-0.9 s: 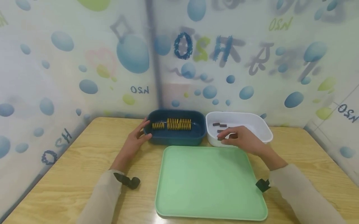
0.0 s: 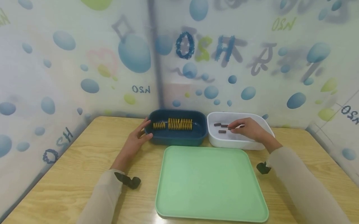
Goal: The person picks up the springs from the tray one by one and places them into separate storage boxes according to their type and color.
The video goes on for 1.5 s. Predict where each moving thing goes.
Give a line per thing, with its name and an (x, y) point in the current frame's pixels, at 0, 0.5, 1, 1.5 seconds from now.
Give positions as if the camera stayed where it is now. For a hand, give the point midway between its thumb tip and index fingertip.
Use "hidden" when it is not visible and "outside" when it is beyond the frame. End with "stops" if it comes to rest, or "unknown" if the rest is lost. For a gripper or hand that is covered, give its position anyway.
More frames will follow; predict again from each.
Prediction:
small brown spring: (240, 128) (234, 130) (231, 132) (231, 131)

